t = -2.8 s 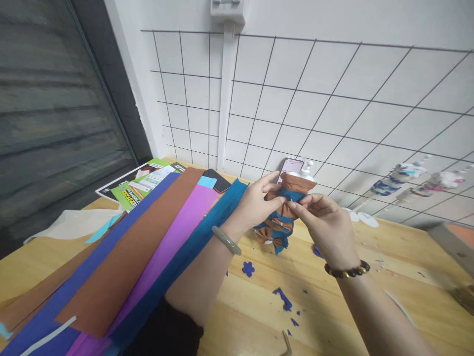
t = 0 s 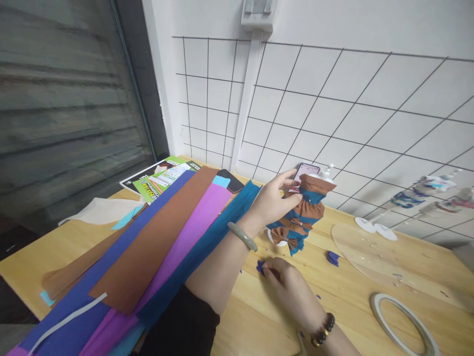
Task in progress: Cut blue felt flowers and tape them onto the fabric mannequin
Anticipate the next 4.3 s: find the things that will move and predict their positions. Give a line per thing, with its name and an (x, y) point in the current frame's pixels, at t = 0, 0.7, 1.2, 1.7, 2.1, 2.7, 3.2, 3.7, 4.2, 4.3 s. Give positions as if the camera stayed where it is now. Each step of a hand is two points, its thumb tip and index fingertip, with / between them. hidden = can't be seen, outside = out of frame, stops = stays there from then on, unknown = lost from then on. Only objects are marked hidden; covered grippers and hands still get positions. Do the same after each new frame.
blue felt flower: (261, 267) (261, 267) (263, 268) (265, 271) (262, 273) (263, 273) (262, 274) (263, 274) (278, 273) (287, 270)
right hand: (267, 268)/(266, 280) (266, 269)/(263, 278) (270, 269)/(272, 282) (274, 275)/(273, 286) (270, 285)/(269, 297) (272, 284)/(269, 296) (271, 283)/(269, 296) (274, 287)/(274, 294) (285, 275)/(284, 281) (296, 269)/(293, 274)

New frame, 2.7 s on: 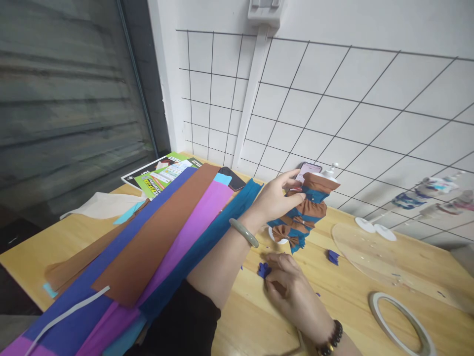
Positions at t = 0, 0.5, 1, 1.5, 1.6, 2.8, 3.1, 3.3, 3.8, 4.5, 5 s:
blue felt flower: (264, 270) (263, 270) (264, 271) (279, 270) (288, 267) (314, 306) (317, 314) (319, 315) (321, 316) (308, 312) (309, 308)
blue felt flower: hidden hidden hidden hidden hidden (309, 317) (310, 333) (309, 336) (305, 345) (269, 278) (268, 274)
left hand: (305, 195)/(305, 171) (306, 195)/(305, 172) (305, 194)/(304, 171) (304, 194)/(303, 171) (302, 193)/(301, 171) (317, 316)/(310, 310) (319, 331)/(312, 328) (316, 335)/(312, 334) (309, 344)/(311, 343) (271, 274)/(271, 280) (268, 263)/(269, 245)
right hand: (272, 280)/(269, 293) (272, 279)/(269, 292) (274, 283)/(275, 291) (286, 272)/(285, 278) (297, 267)/(294, 271) (334, 305)/(314, 284) (320, 316)/(308, 287) (320, 319)/(307, 291) (320, 321)/(308, 289) (318, 316)/(308, 289) (319, 311)/(310, 286)

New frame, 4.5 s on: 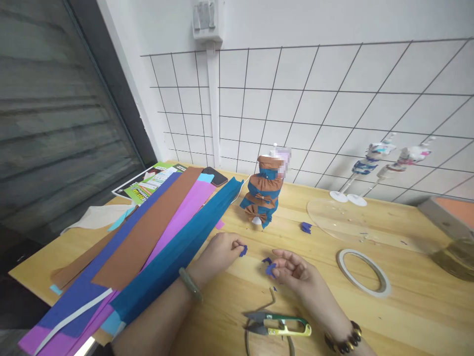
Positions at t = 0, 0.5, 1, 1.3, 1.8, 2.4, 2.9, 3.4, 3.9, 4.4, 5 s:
blue felt flower: (270, 269) (272, 266) (270, 257) (271, 262) (269, 265) (267, 265) (262, 265) (259, 268) (261, 268) (264, 259) (281, 198)
left hand: (244, 247)/(246, 253) (242, 239)/(244, 225) (262, 254)/(261, 251) (237, 245)/(240, 245) (235, 246)/(241, 240) (240, 246)/(242, 232) (267, 279)/(262, 264) (257, 251)/(257, 269) (263, 261)/(258, 271) (258, 255)/(258, 267) (257, 178)/(248, 161)
right hand: (274, 268)/(273, 253) (276, 265)/(275, 250) (278, 260)/(278, 246) (277, 259)/(277, 248) (275, 262)/(273, 252) (273, 263)/(271, 253) (268, 262)/(266, 252) (266, 264)/(263, 254) (267, 262)/(263, 253) (266, 260)/(268, 244) (285, 197)/(293, 188)

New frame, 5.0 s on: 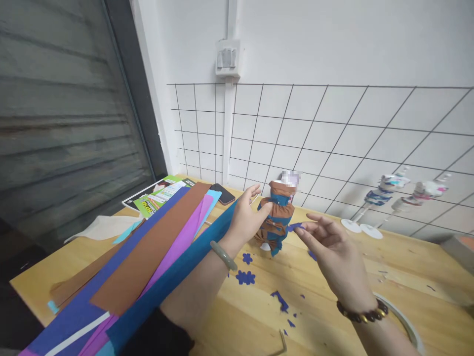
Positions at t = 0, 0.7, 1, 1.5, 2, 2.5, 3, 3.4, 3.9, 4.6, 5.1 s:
blue felt flower: (295, 227) (277, 204) stops
jagged blue felt scrap: (281, 301) (281, 301) (281, 301) (281, 301) (281, 301) (281, 301) (281, 301) (281, 301) (281, 301) (281, 301) (273, 317)
left hand: (270, 204)/(261, 186) (276, 204)/(270, 178) (277, 203)/(271, 178) (276, 203)/(272, 179) (274, 203)/(271, 180) (273, 203)/(268, 179) (272, 203)/(271, 181) (272, 203)/(270, 180) (264, 203)/(264, 178) (244, 246)/(246, 244) (273, 318)/(274, 318)
right hand: (299, 228)/(307, 218) (281, 205)/(292, 193) (280, 204)/(294, 195) (278, 202)/(293, 195) (279, 201)/(293, 193) (286, 209)/(300, 198) (280, 203)/(294, 190) (285, 205)/(298, 193) (336, 275)/(339, 273) (349, 328)/outside (347, 318)/(354, 349)

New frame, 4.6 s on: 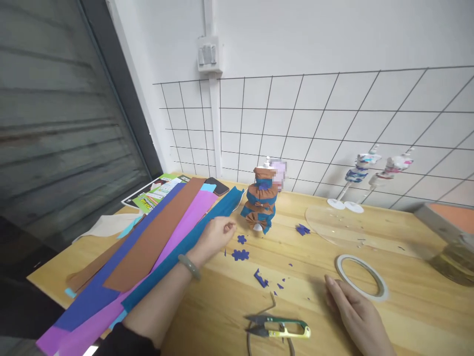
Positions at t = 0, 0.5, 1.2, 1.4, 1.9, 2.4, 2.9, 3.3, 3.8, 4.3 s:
folded blue felt offcut: (302, 229) (302, 229) (302, 229) (300, 229) (261, 269) (255, 258) (234, 230) (237, 234) (236, 233) (264, 269)
jagged blue felt scrap: (261, 279) (264, 282) (264, 271) (262, 271) (260, 268) (255, 258) (234, 230) (237, 234) (236, 233) (263, 268)
left hand: (236, 227)/(239, 226) (264, 282)/(265, 283) (264, 274)/(265, 276) (259, 271)/(265, 276) (258, 266)/(267, 265) (258, 259)/(258, 253) (233, 232)/(237, 226) (237, 237)/(240, 231) (236, 234)/(238, 229) (267, 270)/(273, 268)
right hand: (325, 282)/(333, 306) (324, 275)/(331, 299) (309, 249)/(310, 240) (298, 228)/(299, 223) (259, 267)/(253, 265) (274, 260)/(267, 261) (285, 281)/(288, 293) (283, 284)/(286, 297) (279, 291)/(281, 303) (265, 272)/(266, 278)

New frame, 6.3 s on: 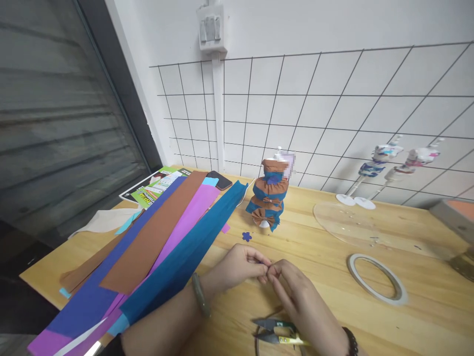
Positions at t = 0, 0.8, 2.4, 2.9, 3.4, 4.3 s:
left hand: (274, 272)/(275, 269) (256, 244)/(259, 243) unknown
right hand: (273, 277)/(268, 285) (285, 256)/(285, 256) (286, 262)/(284, 263) (285, 262)/(292, 276) (289, 255)/(300, 285) (285, 255)/(298, 280)

